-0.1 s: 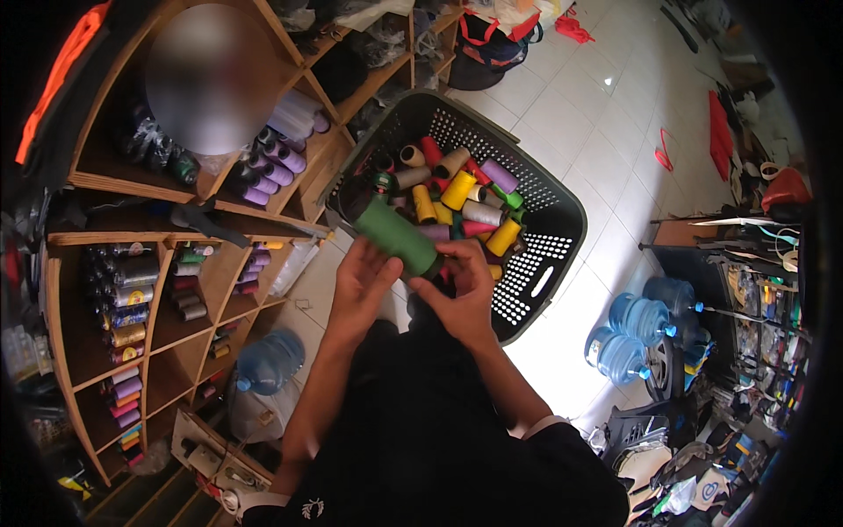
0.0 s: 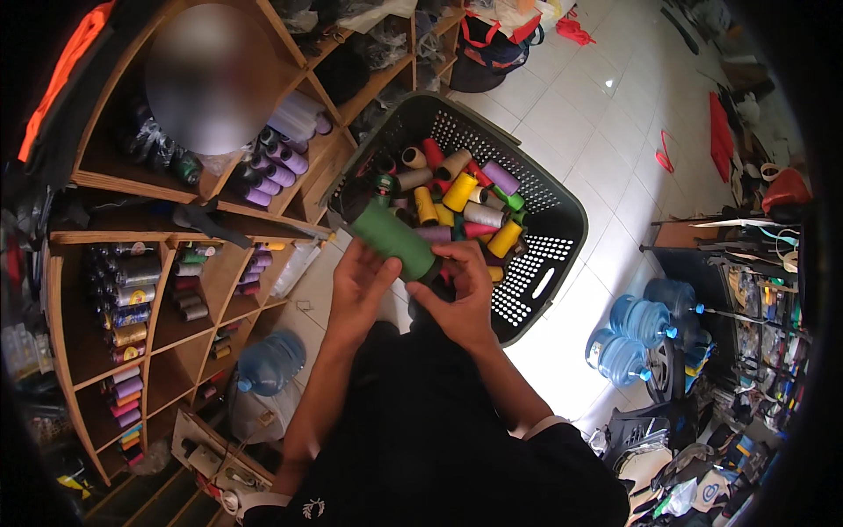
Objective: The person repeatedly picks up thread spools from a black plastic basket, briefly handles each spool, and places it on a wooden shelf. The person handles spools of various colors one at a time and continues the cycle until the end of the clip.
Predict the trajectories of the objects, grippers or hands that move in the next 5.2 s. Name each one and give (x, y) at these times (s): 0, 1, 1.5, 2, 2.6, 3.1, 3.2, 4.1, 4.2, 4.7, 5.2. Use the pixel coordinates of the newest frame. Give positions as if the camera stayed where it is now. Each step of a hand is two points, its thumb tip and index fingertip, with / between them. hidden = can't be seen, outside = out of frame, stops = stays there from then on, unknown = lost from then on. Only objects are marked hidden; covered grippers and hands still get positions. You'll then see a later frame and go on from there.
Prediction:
green thread spool: (394, 240) (329, 265) (312, 254) (308, 276) (287, 267) (298, 268) (298, 268) (300, 270) (302, 269) (294, 264) (298, 263)
small thread snips: hidden hidden (410, 300) (397, 282) (393, 284) (390, 286) (392, 290) (379, 287) hidden hidden hidden
left hand: (396, 262)/(387, 224) (342, 291)/(322, 233) (328, 277)/(293, 229) (326, 307)/(298, 244) (299, 298)/(268, 239) (315, 299)/(276, 236) (315, 301)/(276, 237) (324, 298)/(268, 249) (327, 296)/(268, 248) (314, 293)/(271, 246) (308, 295)/(274, 252)
right hand: (414, 284)/(435, 250) (383, 267)/(390, 263) (373, 294)/(381, 287) (356, 286)/(348, 262) (432, 230)/(438, 212) (353, 282)/(351, 258) (353, 279)/(353, 261) (347, 272)/(349, 263) (346, 271)/(345, 265) (332, 301)/(328, 214) (331, 289)/(317, 244)

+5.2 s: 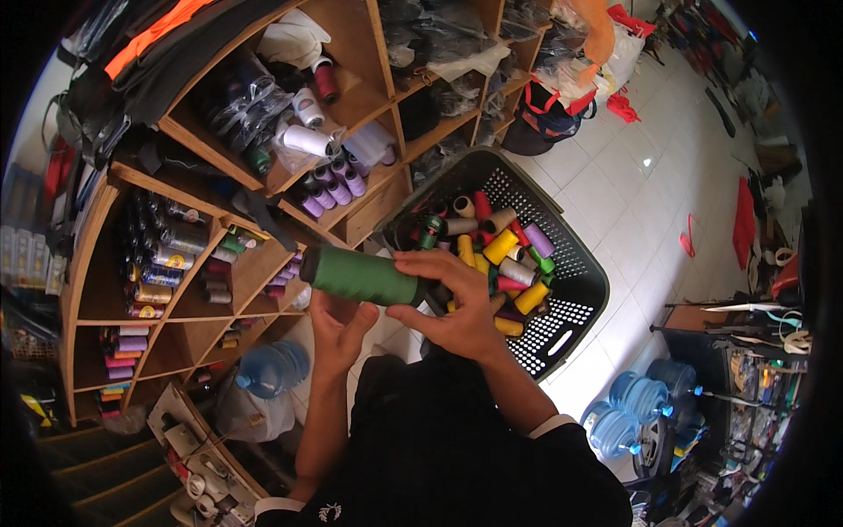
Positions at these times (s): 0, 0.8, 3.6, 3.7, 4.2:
green thread spool: (364, 277) (300, 296) (242, 257) stops
left hand: (376, 305)/(348, 260) (316, 315)/(297, 297) (290, 339)/(290, 338) (310, 366)/(308, 364) (318, 401)/(311, 403)
right hand: (400, 305)/(400, 262) (333, 299)/(325, 284) (311, 310)/(309, 312) (332, 329)/(331, 329) (428, 360)/(429, 361)

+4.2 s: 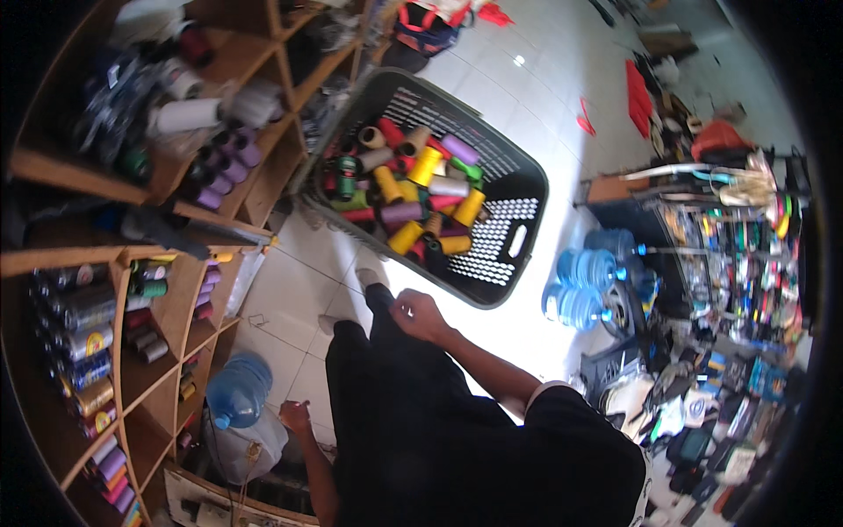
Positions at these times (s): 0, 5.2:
left hand: (303, 403)/(298, 409) (434, 245)/(418, 214)
right hand: (397, 310)/(398, 310) (493, 203)/(489, 177)

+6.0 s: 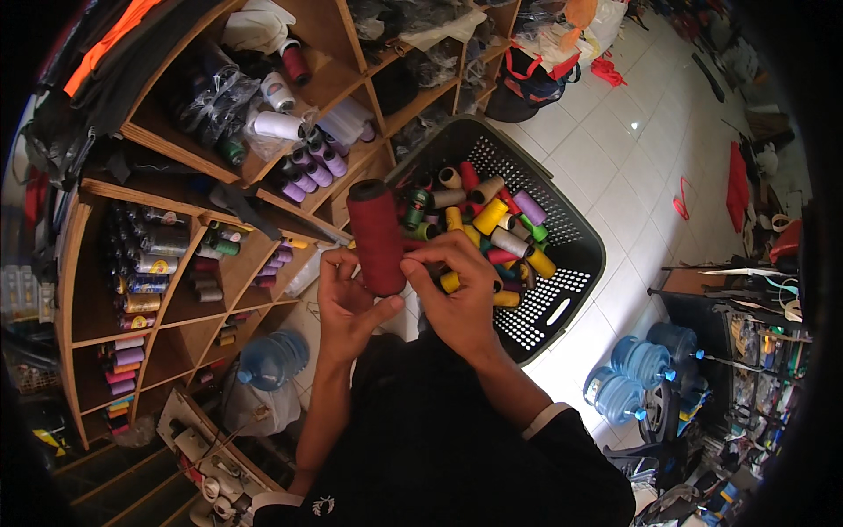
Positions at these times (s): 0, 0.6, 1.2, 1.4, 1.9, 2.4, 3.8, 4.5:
dark red thread spool: (377, 238) (367, 247) (371, 251) (367, 251) (360, 246) (360, 253) (369, 260) (361, 267)
small thread snips: hidden (486, 250) hidden hidden hidden (447, 291) hidden hidden
left hand: (400, 302)/(359, 252) (369, 275)/(361, 235) (388, 282)/(355, 236) (383, 279)/(350, 235) (375, 272)/(341, 233) (389, 278)/(338, 229) (376, 293)/(356, 240) (365, 300)/(349, 252)
right hand: (408, 269)/(412, 255) (459, 245)/(459, 231) (426, 282)/(427, 267) (449, 259)/(450, 239) (492, 242)/(492, 234) (417, 283)/(422, 267) (425, 258)/(428, 233) (411, 257)/(417, 247)

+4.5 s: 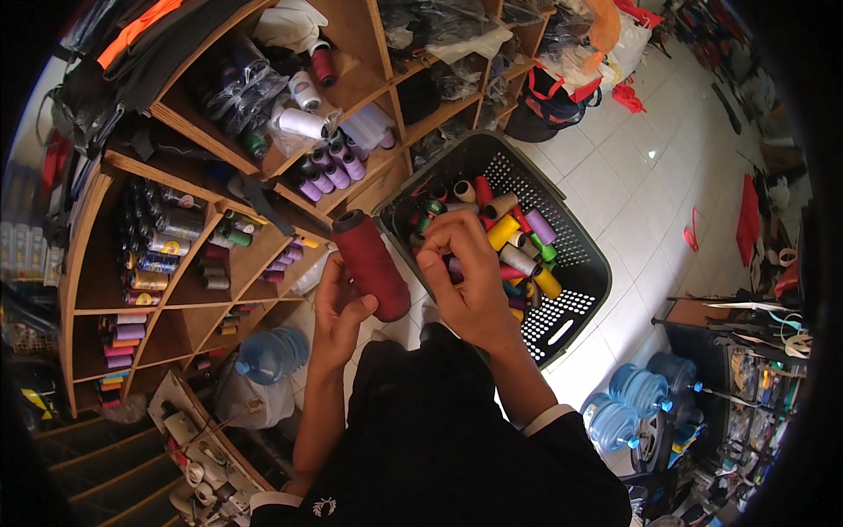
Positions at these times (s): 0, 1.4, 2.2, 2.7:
dark red thread spool: (371, 266) (360, 269) (346, 279) (303, 314)
left hand: (373, 297)/(361, 251) (356, 304)/(355, 252) (349, 308)/(341, 266) (303, 338)/(303, 304)
right hand: (421, 260)/(428, 251) (454, 234)/(457, 215) (367, 274)/(372, 270) (310, 315)/(304, 286)

